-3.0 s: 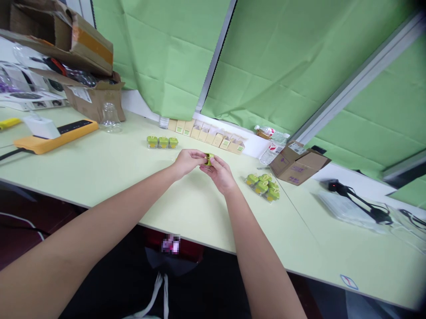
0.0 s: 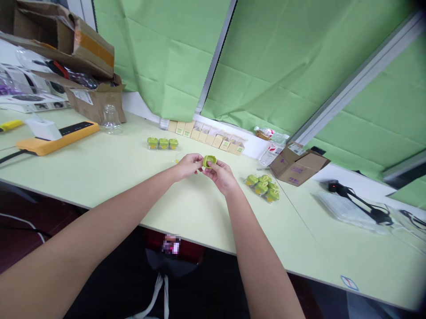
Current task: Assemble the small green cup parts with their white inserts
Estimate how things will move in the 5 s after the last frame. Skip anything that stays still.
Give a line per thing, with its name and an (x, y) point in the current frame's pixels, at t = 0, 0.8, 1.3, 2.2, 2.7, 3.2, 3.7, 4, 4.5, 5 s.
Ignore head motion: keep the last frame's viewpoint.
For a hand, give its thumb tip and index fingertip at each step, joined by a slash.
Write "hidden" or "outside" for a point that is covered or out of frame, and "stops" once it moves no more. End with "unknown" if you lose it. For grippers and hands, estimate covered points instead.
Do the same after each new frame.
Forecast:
green cup lid: (210, 161) (208, 162) (200, 155) (202, 160) (201, 161) (201, 161) (202, 163) (204, 161) (207, 156) (205, 156)
white insert: hidden hidden (216, 169) (210, 160) (208, 162) (206, 161) (207, 162) (209, 160) (211, 157) (208, 156)
left hand: (208, 163)/(206, 164) (210, 169)/(213, 156) (203, 162)/(203, 150) (203, 166)/(208, 154) (201, 166)/(208, 156) (204, 167)/(207, 156) (205, 169)/(208, 159) (209, 170)/(209, 158) (205, 155)/(210, 153) (204, 154)/(209, 152)
right hand: (207, 161)/(209, 162) (209, 161)/(212, 162) (213, 172)/(217, 168) (209, 161)/(214, 158) (206, 164)/(211, 159) (204, 163)/(208, 156) (204, 166)/(208, 160) (208, 162)/(211, 158) (206, 163)/(211, 155) (207, 163)/(209, 154)

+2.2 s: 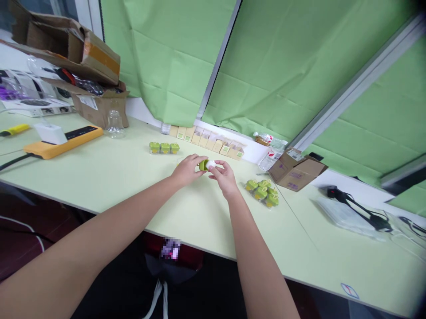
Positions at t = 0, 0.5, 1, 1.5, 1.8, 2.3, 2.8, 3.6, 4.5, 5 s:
left hand: (204, 171)/(208, 159) (202, 170)/(209, 161) (204, 171)/(208, 161) (206, 173)/(208, 164) (210, 174)/(210, 163) (206, 160)/(211, 158) (205, 159)/(210, 157) (204, 158)/(209, 156) stops

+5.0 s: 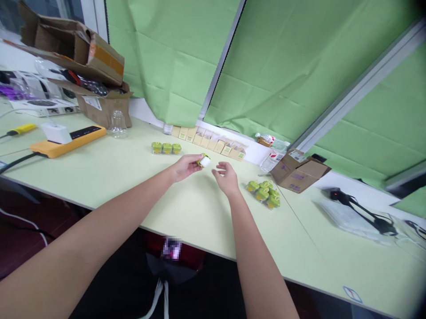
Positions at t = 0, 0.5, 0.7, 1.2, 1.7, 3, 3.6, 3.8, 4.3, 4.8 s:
green cup lid: (202, 159) (201, 161) (203, 163) (202, 160) (205, 161) (207, 172) (219, 171) stops
white insert: (205, 161) (204, 162) (206, 165) (204, 162) (206, 163) (207, 180) (214, 174) stops
left hand: (204, 157)/(206, 158) (204, 157)/(206, 158) (206, 158)/(207, 159) (205, 156)/(207, 158) (206, 156)/(207, 159) (213, 176)/(207, 174) (208, 178)/(208, 165) (209, 175)/(208, 166) (206, 175)/(206, 168) (192, 164)/(192, 158)
right hand: (213, 170)/(218, 164) (214, 171)/(219, 166) (211, 170)/(217, 161) (211, 172)/(217, 166) (214, 168)/(222, 157) (211, 168)/(210, 172) (219, 166)/(221, 171) stops

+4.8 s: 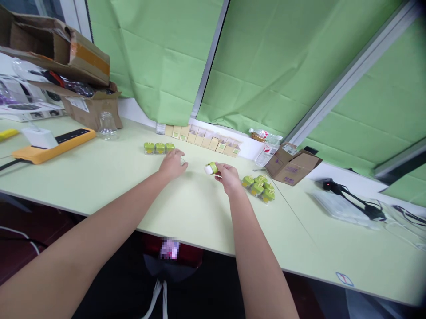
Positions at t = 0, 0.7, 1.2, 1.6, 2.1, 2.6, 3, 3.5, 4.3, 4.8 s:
green cup lid: (213, 167) (210, 166) (201, 172) (197, 176) (199, 172) (205, 176) (204, 175) (210, 173) hidden hidden
left hand: (186, 163)/(185, 156) (199, 187)/(203, 168) (201, 188)/(202, 177) (203, 185)/(201, 179) (205, 181)/(205, 179) (208, 176)/(212, 171) (206, 179)/(210, 172) (198, 166)/(199, 166) (198, 170)/(199, 170) (198, 170)/(199, 171)
right hand: (215, 162)/(215, 167) (214, 160)/(213, 164) (205, 166)/(204, 170) (201, 170)/(201, 173) (202, 171)/(204, 174) (206, 170)/(206, 172) (206, 171)/(206, 173) (206, 175)/(207, 172) (237, 181)/(238, 177) (244, 179)/(243, 176)

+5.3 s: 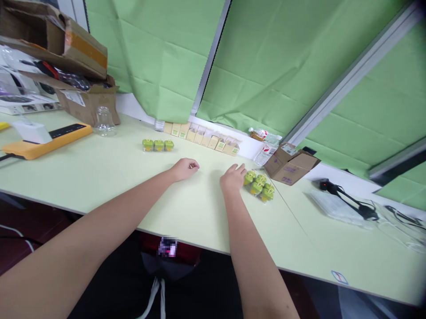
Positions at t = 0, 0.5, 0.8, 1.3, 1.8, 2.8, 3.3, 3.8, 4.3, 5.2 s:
small cup with green lid: (159, 144) (159, 144) (159, 144) (160, 144) (173, 150) (172, 152) stops
green cup lid: (169, 144) (169, 144) (169, 144) (169, 144) (177, 146) (192, 157) (201, 170) (214, 168) (208, 167) (199, 169)
small clear cup: (169, 149) (169, 149) (169, 149) (169, 149) hidden hidden (199, 174) (194, 167) (193, 166) hidden
left hand: (198, 170)/(199, 170) (198, 170)/(200, 171) (191, 157)/(193, 156) (162, 149)/(156, 143) (176, 156)/(173, 147) (195, 163)/(194, 160) (207, 178)/(206, 162) (199, 170)/(196, 162) (197, 169)/(195, 158) (201, 173)/(211, 162)
right hand: (228, 175)/(236, 164) (236, 165)/(241, 165) (228, 166)/(233, 168) (218, 169)/(222, 167) (214, 170)/(217, 168) (210, 168)/(210, 168) (202, 168)/(201, 168) (216, 163)/(216, 165) (205, 169)/(207, 166) (204, 164)/(202, 169)

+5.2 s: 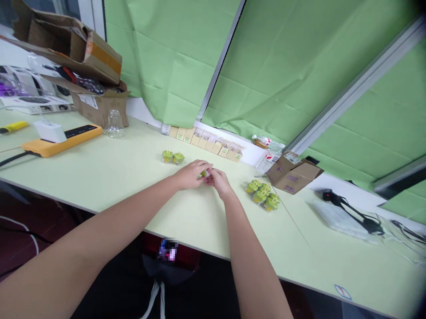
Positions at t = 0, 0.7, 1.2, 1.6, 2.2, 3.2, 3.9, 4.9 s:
green cup lid: (203, 174) (202, 174) (203, 173) (204, 173) (203, 166) (200, 162) (207, 161) (204, 166)
left hand: (205, 177)/(214, 167) (206, 178)/(216, 170) (205, 177)/(216, 168) (209, 179)/(216, 171) (208, 173)/(210, 163) (206, 167)/(206, 157) (208, 158)/(205, 157) (209, 166)/(207, 167)
right hand: (207, 169)/(205, 173) (207, 172)/(204, 175) (208, 171)/(205, 175) (210, 172)/(206, 174) (210, 169)/(213, 178) (205, 178)/(209, 179) (209, 166)/(207, 166) (208, 167)/(208, 166)

